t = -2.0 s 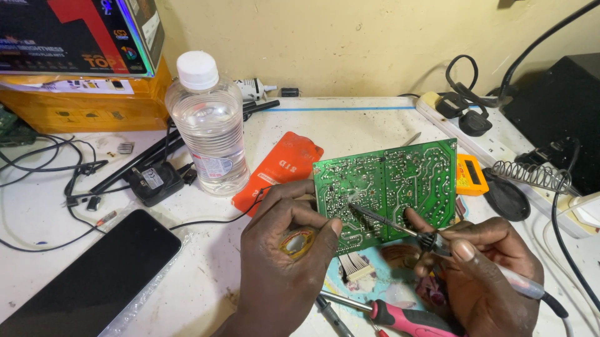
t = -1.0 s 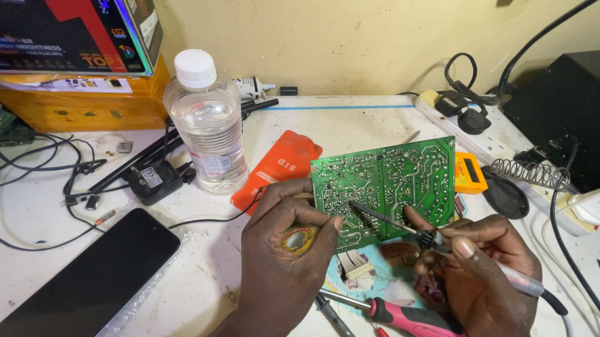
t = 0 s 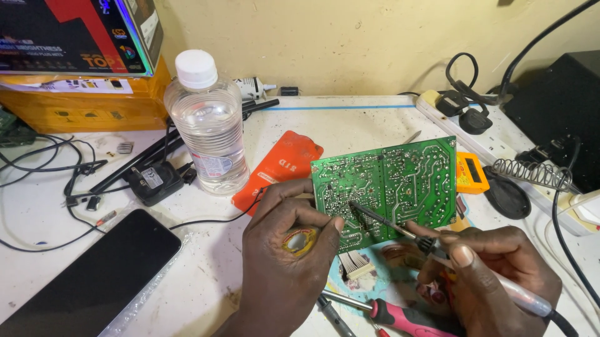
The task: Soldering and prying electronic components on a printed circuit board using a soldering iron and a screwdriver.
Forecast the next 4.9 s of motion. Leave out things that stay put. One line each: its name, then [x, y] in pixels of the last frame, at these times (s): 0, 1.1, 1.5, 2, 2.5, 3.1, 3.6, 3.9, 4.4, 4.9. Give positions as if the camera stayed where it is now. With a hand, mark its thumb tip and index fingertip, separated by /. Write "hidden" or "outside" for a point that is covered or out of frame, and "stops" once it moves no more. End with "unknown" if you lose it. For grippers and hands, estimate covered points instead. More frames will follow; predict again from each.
soldering iron with translucent handle: [452, 258] [452, 263] [452, 264] [465, 256] outside outside outside outside outside outside
small yellow solder wire spool: [299, 242] [299, 242] [300, 242] [300, 243] [294, 238] [284, 236] outside hidden hidden hidden
left hand: [339, 220]/[335, 228] [340, 221]/[334, 232] [340, 220]/[334, 232] [341, 222]/[336, 231] [334, 218]/[329, 224] [322, 213]/[316, 217] outside [465, 309]/[463, 287] [458, 307]/[453, 295] [479, 301]/[457, 298]
right hand: [456, 246]/[457, 252] [455, 252]/[461, 253] [454, 253]/[459, 253] [479, 251]/[479, 252] outside outside outside outside outside outside

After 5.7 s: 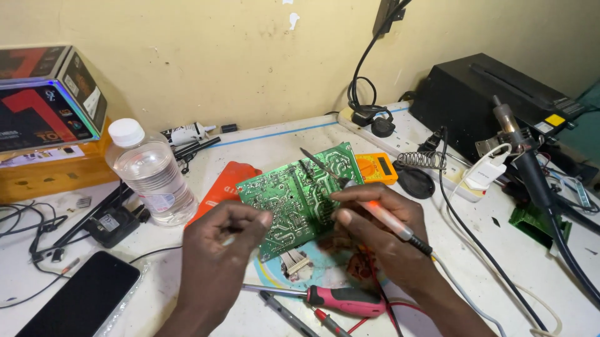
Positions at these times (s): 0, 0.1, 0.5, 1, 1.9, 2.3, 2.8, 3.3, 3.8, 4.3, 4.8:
soldering iron with translucent handle: [364, 198] [374, 197] [377, 209] [362, 226] [352, 227] [357, 228] [357, 230] [356, 234] [355, 233] [356, 234] [352, 235]
left hand: [269, 216]/[265, 225] [249, 227]/[246, 233] [267, 227]/[258, 240] stops
right hand: [342, 215]/[336, 195] [368, 203]/[350, 183] [371, 208]/[357, 186] [362, 221]/[367, 226] [354, 218]/[357, 226] [360, 222]/[364, 226] [358, 223]/[365, 226] [357, 226]/[360, 229] [358, 228]/[361, 231] [356, 230]/[359, 231] [352, 230]/[356, 230]

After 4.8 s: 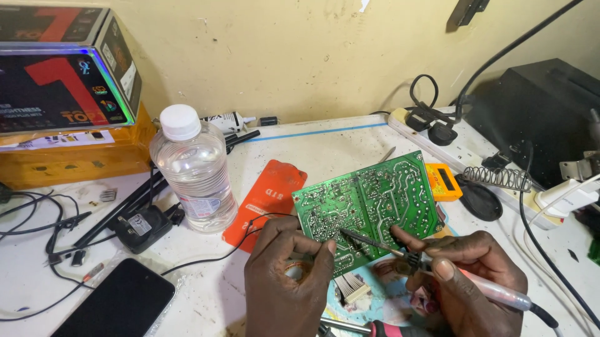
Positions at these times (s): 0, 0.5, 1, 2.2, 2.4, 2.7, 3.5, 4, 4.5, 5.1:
green printed circuit board: [366, 213] [366, 213] [365, 214] [367, 213] [368, 213] [367, 214] [369, 214] [373, 218] [372, 216] [405, 217]
soldering iron with translucent handle: [438, 268] [440, 268] [436, 267] [442, 265] [442, 264] [441, 265] [589, 234] [566, 236] [487, 213] [539, 222]
small yellow solder wire spool: [295, 271] [295, 272] [295, 272] hidden hidden hidden hidden [267, 250] [273, 250] hidden
left hand: [331, 244]/[323, 261] [330, 245]/[321, 263] [329, 244]/[322, 262] [332, 239]/[328, 255] [332, 239]/[327, 254] [332, 240]/[329, 254] [328, 245]/[319, 266] [291, 225]/[276, 204] [349, 279]/[293, 207] [328, 251]/[297, 200]
right hand: [441, 263]/[441, 260] [443, 261]/[442, 261] [439, 265]/[436, 261] [448, 263]/[448, 260] [446, 263]/[446, 258] [444, 262]/[443, 260] [585, 230]/[579, 224] [571, 231]/[562, 225] [450, 230]/[467, 189] [467, 246]/[530, 202]

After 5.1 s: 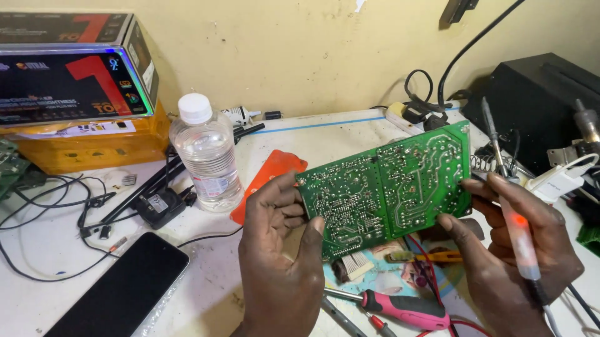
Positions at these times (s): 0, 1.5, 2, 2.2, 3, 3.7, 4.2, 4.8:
green printed circuit board: [385, 189] [355, 205] [351, 204] stops
soldering iron with translucent handle: [507, 195] [449, 204] [469, 210] [439, 244] [422, 251] [423, 251] [423, 251] [433, 240]
left hand: [319, 220]/[292, 177] [301, 210]/[286, 167] [296, 207]/[283, 169] [296, 207]/[282, 169] [298, 211]/[285, 170] [299, 213]/[285, 173] [299, 212]/[284, 172] [308, 216]/[285, 171]
right hand: [446, 220]/[499, 178] [415, 229]/[430, 189] [480, 234]/[482, 193] [448, 255]/[443, 222] [427, 252]/[421, 243] [432, 245]/[424, 243] [429, 245]/[420, 241] [435, 247]/[435, 234]

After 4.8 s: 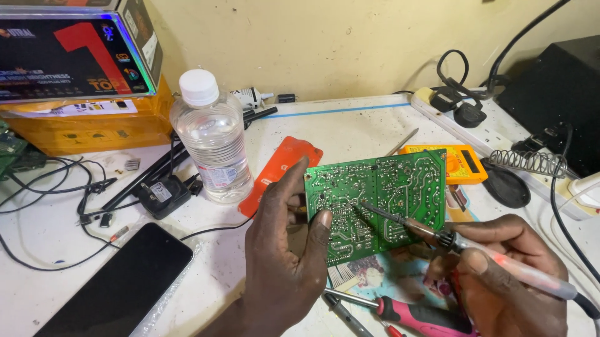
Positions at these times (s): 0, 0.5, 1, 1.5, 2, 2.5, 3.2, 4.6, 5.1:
soldering iron with translucent handle: [467, 248] [462, 264] [483, 268] [478, 268] [477, 269] [472, 272] [469, 271] stops
left hand: [326, 215]/[301, 163] [328, 215]/[301, 168] [344, 235]/[316, 189] [344, 235]/[316, 190] [344, 234]/[317, 189] [337, 228]/[307, 182] stops
right hand: [471, 257]/[469, 241] [468, 265]/[466, 252] [500, 264]/[485, 257] [495, 261]/[482, 257] [493, 269]/[479, 258] [489, 278]/[476, 261] [486, 275]/[472, 260] [487, 278]/[473, 261] [482, 277]/[469, 259]

